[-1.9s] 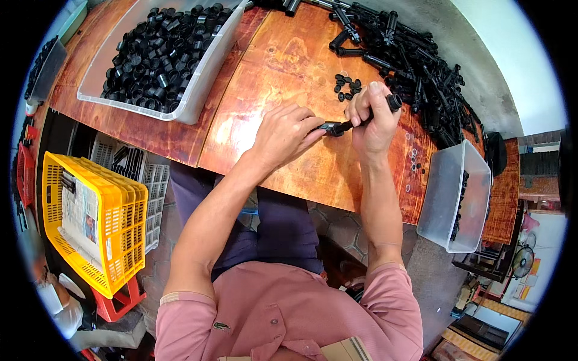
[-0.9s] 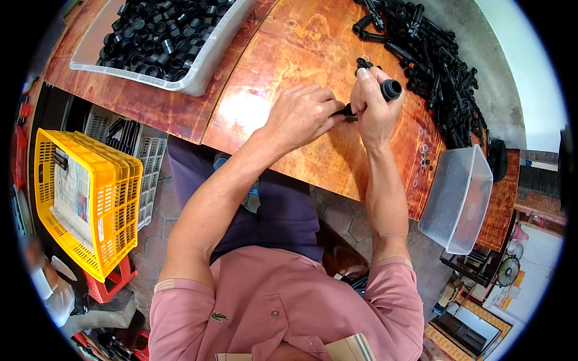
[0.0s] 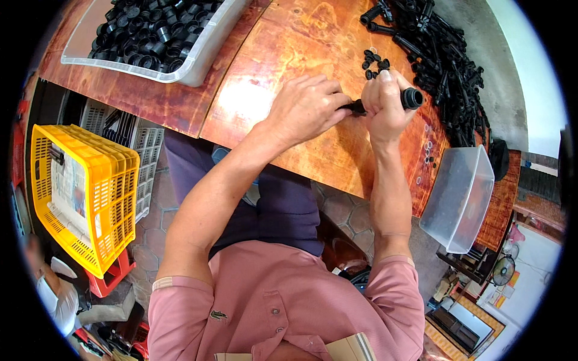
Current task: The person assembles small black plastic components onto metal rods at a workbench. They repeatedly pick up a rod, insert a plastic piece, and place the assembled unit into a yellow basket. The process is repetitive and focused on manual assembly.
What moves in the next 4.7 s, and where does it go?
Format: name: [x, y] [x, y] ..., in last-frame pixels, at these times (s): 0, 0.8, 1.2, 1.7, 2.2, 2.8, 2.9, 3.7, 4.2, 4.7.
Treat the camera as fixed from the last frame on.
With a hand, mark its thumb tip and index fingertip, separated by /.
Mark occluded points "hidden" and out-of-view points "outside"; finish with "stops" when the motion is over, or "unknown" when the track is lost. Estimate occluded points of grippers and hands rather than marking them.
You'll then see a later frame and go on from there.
right hand: [383, 72]/[384, 102] [389, 73]/[387, 101] [386, 77]/[384, 105] [384, 72]/[383, 102] [384, 71]/[384, 101] [384, 67]/[383, 95] [386, 71]/[386, 98] [381, 72]/[381, 102] [368, 78]/[373, 104] [368, 80]/[375, 102]

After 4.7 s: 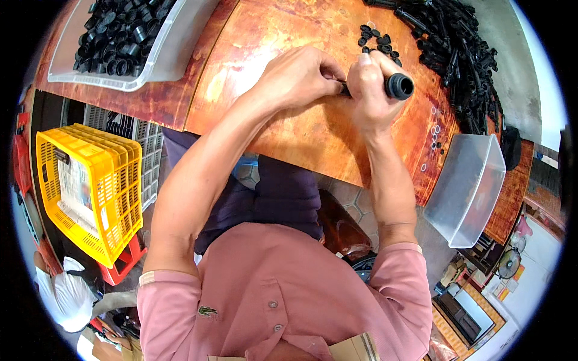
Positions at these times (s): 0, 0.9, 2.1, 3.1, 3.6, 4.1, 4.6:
dark metal tube with oval hole: [343, 88] [344, 87] [317, 85] [315, 86] [320, 85] [322, 88] [315, 109]
black plastic insert rod: [383, 87] [390, 84] [418, 84] [424, 97] stops
left hand: [336, 87]/[337, 80] [336, 86]/[338, 77] [319, 93]/[318, 81] [327, 99]/[319, 80] [327, 91]/[326, 93] [329, 92]/[329, 95] [329, 91]/[336, 99]
right hand: [359, 60]/[369, 84] [374, 52]/[376, 84] [412, 73]/[421, 68] [330, 96]/[329, 75] [342, 85]/[331, 66] [345, 82]/[337, 65] [345, 78]/[345, 61]

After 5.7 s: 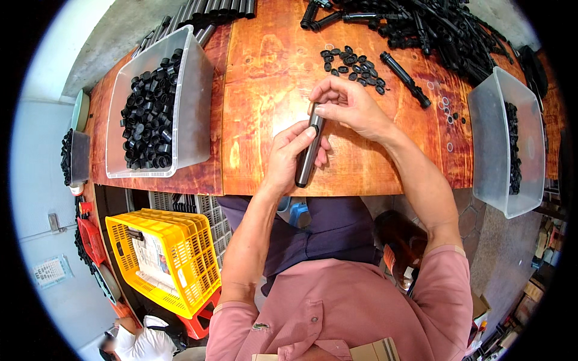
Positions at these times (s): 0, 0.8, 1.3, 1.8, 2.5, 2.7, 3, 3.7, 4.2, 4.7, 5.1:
dark metal tube with oval hole: [310, 145] [310, 144] [310, 144] [309, 146] [314, 135] [316, 133] [314, 146] [310, 144] [270, 219] [157, 269] [164, 243]
left hand: [311, 127]/[324, 126] [319, 132]/[322, 121] [315, 130]/[322, 122] [312, 128]/[321, 125] [319, 127]/[322, 125] [317, 127]/[321, 126] [317, 122]/[324, 128] [296, 113]/[322, 124] [285, 187]/[297, 185] [156, 259]/[155, 252] [165, 234]/[167, 237]
right hand: [317, 110]/[313, 99] [319, 125]/[310, 103] [319, 127]/[311, 106] [320, 126]/[311, 107] [326, 125]/[314, 107] [324, 123]/[312, 107] [324, 117]/[313, 105] [316, 108]/[306, 100] [331, 106]/[326, 104] [337, 96]/[335, 98] [338, 96]/[339, 96]

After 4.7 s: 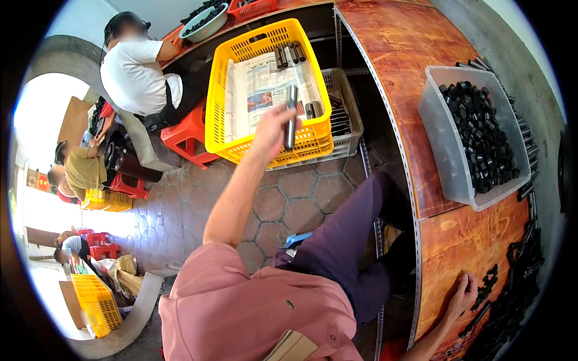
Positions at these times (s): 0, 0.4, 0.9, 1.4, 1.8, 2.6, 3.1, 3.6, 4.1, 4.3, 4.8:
dark metal tube with oval hole: [290, 117] [295, 104] [301, 113] [297, 110] [297, 110] hidden hidden hidden hidden hidden hidden
gray metal tube with oval hole: hidden hidden hidden hidden hidden hidden hidden [520, 191] [525, 206] [525, 204] [532, 204]
left hand: [295, 109]/[300, 105] [300, 102]/[296, 103] [302, 121]/[299, 120] [297, 121]/[291, 122] [301, 66]/[301, 61] [509, 217]/[517, 209] [518, 195]/[530, 188] [519, 197]/[524, 194] [519, 223]/[524, 211] [520, 219]/[523, 208] [531, 214]/[533, 201]
right hand: [468, 275]/[464, 272] [467, 276]/[465, 274] [467, 277]/[464, 276] [462, 277]/[461, 276] [459, 273]/[458, 272] [458, 266]/[457, 265] [455, 266]/[452, 269] [456, 266]/[455, 267] [456, 265]/[454, 266] [457, 266]/[454, 269] [458, 264]/[456, 262]

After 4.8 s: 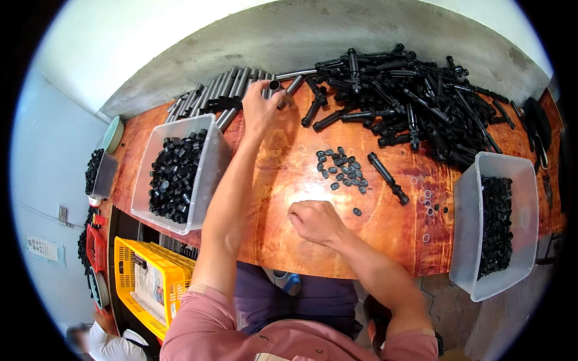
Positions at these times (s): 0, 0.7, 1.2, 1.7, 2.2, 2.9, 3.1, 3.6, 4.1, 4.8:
black plastic insert rod: [387, 178] [387, 178] [387, 178] [387, 178] [387, 178] [387, 178] [387, 178] [387, 168] [324, 156] [300, 180]
gray metal tube with oval hole: [272, 89] [266, 192] [264, 192] [265, 195] [267, 194] [307, 204] [313, 190] [294, 167] [294, 173] [277, 162]
left hand: [281, 91]/[271, 85] [250, 173]/[263, 164] [251, 173]/[264, 166] [249, 173]/[264, 170] [247, 182]/[252, 165] [297, 189]/[316, 199] [313, 181]/[326, 186] [294, 161]/[300, 159] [294, 158]/[303, 164] [285, 155]/[288, 147]
right hand: [294, 214]/[295, 214] [304, 192]/[307, 191] [294, 195]/[297, 195] [280, 226]/[283, 201] [280, 222]/[281, 194] [323, 191]/[320, 167] [349, 163]/[351, 146] [382, 163]/[388, 152] [338, 157]/[341, 143] [311, 180]/[310, 173]

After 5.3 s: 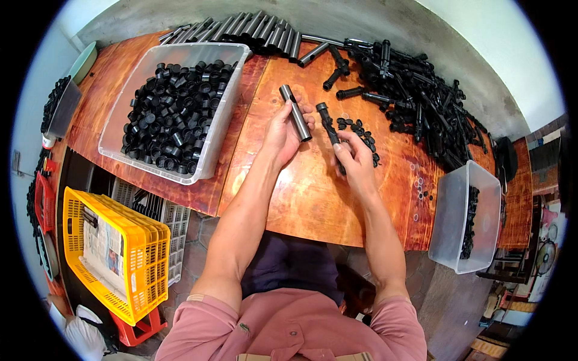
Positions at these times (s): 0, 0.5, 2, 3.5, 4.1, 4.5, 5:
black plastic insert rod: [332, 137] [318, 160] [325, 159] [322, 171] [321, 170] [322, 171] [320, 147]
gray metal tube with oval hole: [295, 113] [290, 109] [320, 104] [368, 132] [367, 132] [366, 132] [321, 90]
left hand: [287, 100]/[302, 99] [278, 98]/[296, 91] [314, 110]/[332, 107] [341, 155]/[350, 157] [338, 151]/[349, 154] [337, 154]/[347, 155] [316, 113]/[325, 116]
right hand: [335, 146]/[332, 139] [322, 172]/[324, 155] [322, 162]/[335, 152] [375, 126]/[369, 121] [375, 125]/[368, 123] [372, 127]/[366, 125] [338, 139]/[344, 127]

